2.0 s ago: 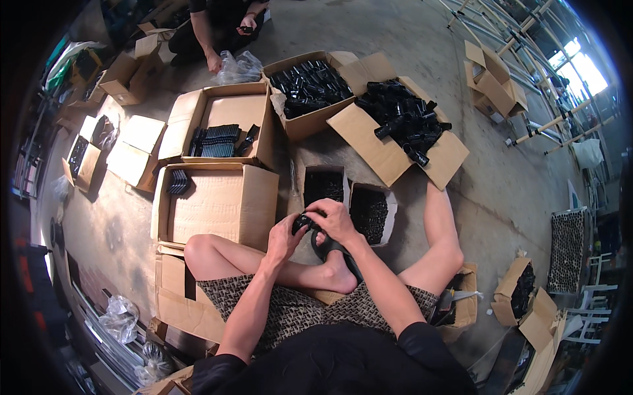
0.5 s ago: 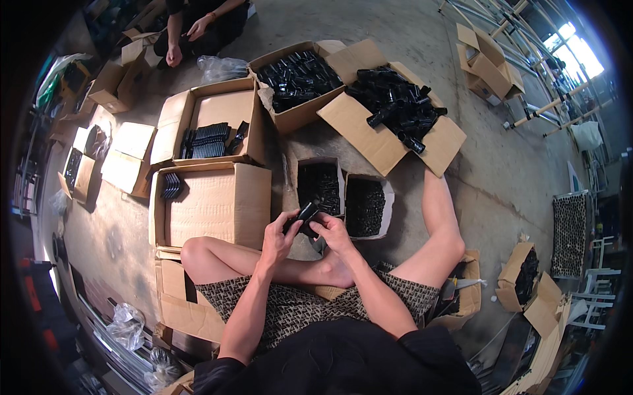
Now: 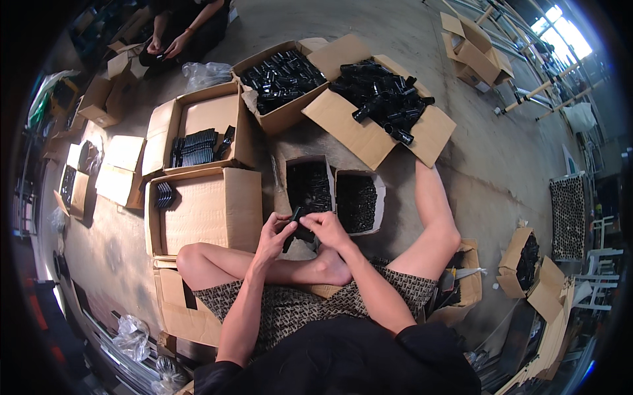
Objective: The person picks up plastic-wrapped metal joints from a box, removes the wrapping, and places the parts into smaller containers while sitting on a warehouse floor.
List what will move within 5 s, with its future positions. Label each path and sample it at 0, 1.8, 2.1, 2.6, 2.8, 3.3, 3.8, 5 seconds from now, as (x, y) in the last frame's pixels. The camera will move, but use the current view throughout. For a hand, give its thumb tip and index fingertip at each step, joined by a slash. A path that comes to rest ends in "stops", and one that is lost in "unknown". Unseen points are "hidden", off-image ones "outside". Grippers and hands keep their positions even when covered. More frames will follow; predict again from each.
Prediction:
left hand: (295, 221)/(293, 217) (291, 221)/(288, 216) (283, 222)/(280, 217) (295, 224)/(292, 218) (296, 223)/(293, 218) (295, 220)/(293, 217) (294, 223)/(291, 221) (237, 199)/(236, 194)
right hand: (307, 218)/(306, 217) (300, 225)/(302, 220) (299, 223)/(300, 223) (306, 221)/(306, 223) (306, 219)/(306, 221) (304, 225)/(307, 223) (307, 222)/(307, 224) (407, 162)/(407, 165)

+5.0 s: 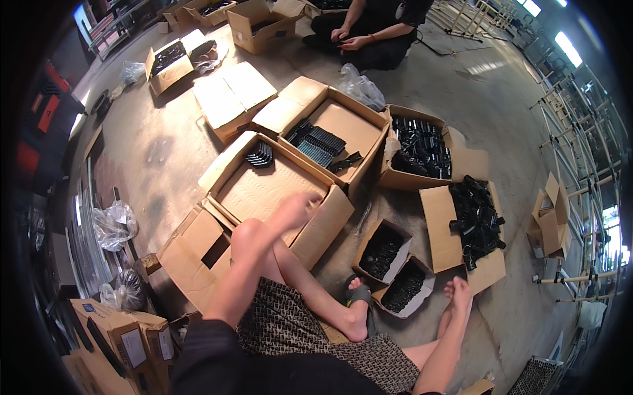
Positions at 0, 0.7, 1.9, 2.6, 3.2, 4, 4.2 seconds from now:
stack of black angled joint halves: (260, 155) (259, 155) (272, 165) (272, 165) (272, 165) (272, 165) (253, 167)
cardboard box with folded flaps: (203, 255) (203, 255) (197, 268) (200, 282) (197, 267) (218, 282) (218, 282)
left hand: (330, 220)/(327, 213) (274, 174)/(266, 158) (225, 224)/(224, 221) (194, 261)/(184, 235) (199, 247)/(198, 252) (279, 176)/(277, 177) (250, 172)/(242, 167)
right hand: (457, 277)/(454, 279) (406, 295)/(408, 292) (405, 294)/(406, 291) (402, 297)/(404, 294) (399, 298)/(401, 293) (399, 303)/(402, 299) (391, 299)/(394, 295)

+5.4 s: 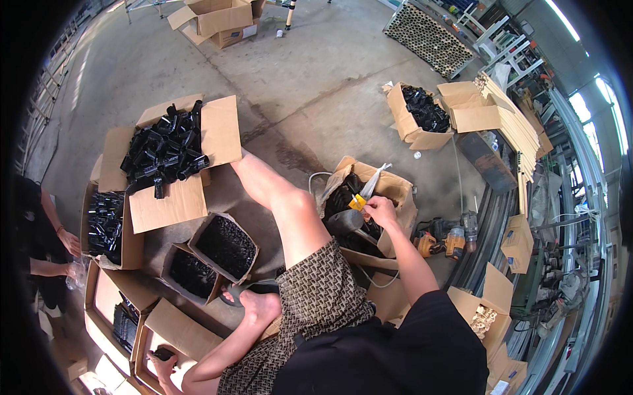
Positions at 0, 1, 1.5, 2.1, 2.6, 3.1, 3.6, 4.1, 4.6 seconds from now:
cigarette: (367, 203) (330, 173) (352, 362) hidden hidden (287, 212) (310, 216) hidden hidden
left hand: (171, 354)/(161, 354) (174, 338)/(173, 342) (175, 347)/(175, 350) (175, 351)/(175, 354) (216, 318)/(214, 320) (174, 358)/(174, 359) (245, 298)/(243, 301) (182, 348)/(178, 342) (179, 355)/(175, 356)
right hand: (365, 207)/(369, 205) (326, 180)/(329, 171) (421, 377)/(372, 380) (438, 361)/(384, 378) (433, 343)/(380, 356) (284, 219)/(287, 210) (307, 224)/(307, 211) (306, 214)/(309, 208) (308, 219)/(311, 213)

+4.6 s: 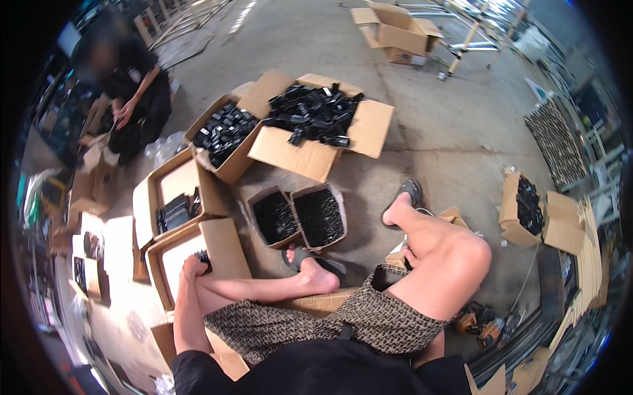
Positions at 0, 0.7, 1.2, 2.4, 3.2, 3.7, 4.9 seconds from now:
stack of black angled joint halves: (202, 261) (208, 260) (221, 260) (209, 261) stops
black metal pipe joint: hidden hidden hidden (199, 247) (282, 254) (286, 256) (263, 242)
left hand: (203, 267)/(199, 265) (207, 268)/(205, 267) (220, 266)/(216, 265) (205, 250)/(203, 252) (280, 258)/(278, 261) (294, 264)/(286, 252) (259, 242)/(265, 236)
right hand: (399, 238)/(403, 235) (433, 228)/(433, 224) (323, 208)/(324, 198) (295, 222)/(295, 219) (286, 261)/(290, 253) (282, 249)/(286, 247) (276, 205)/(275, 201)

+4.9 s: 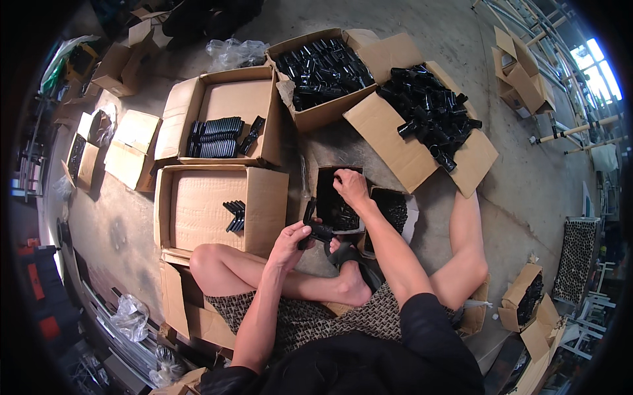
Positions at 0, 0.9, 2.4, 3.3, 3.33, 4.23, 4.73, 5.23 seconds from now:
black metal pipe joint: (315, 227) (334, 244) (336, 249) (338, 245) (336, 243) (336, 237) stops
left hand: (310, 227)/(318, 221) (329, 240)/(332, 247) (329, 244)/(330, 233) (335, 252)/(340, 248) (333, 251)/(338, 245) (333, 239)/(331, 229) stops
right hand: (335, 180)/(336, 175) (340, 246)/(336, 236) (343, 256)/(338, 241) (374, 231)/(375, 228) (374, 231)/(375, 229) (379, 234)/(382, 232) (348, 239)/(347, 232) (345, 238)/(347, 233)

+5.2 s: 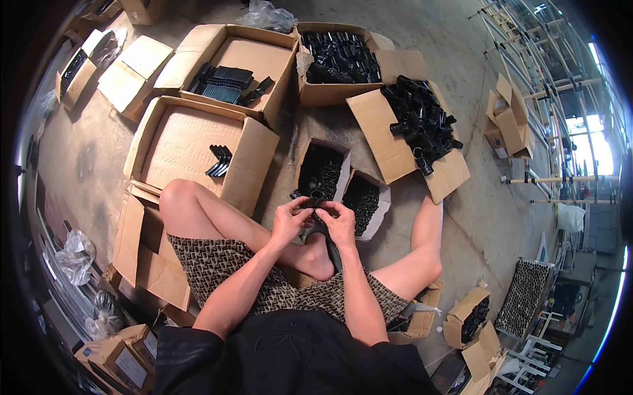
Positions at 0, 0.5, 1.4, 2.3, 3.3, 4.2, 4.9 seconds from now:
long black metal joint half: (257, 91) (257, 91) (257, 91) (257, 91) (254, 82) (300, 214) (301, 200)
left hand: (311, 209)/(310, 200) (309, 209)/(309, 200) (310, 210)/(310, 201) (305, 206)/(309, 207) (245, 90)/(249, 82) (303, 224)/(301, 207) (305, 208)/(300, 189)
right hand: (319, 210)/(321, 206) (320, 207)/(321, 207) (319, 209)/(321, 206) (315, 215)/(320, 206) (340, 198)/(334, 207) (317, 196)/(311, 206) (316, 191)/(317, 189)

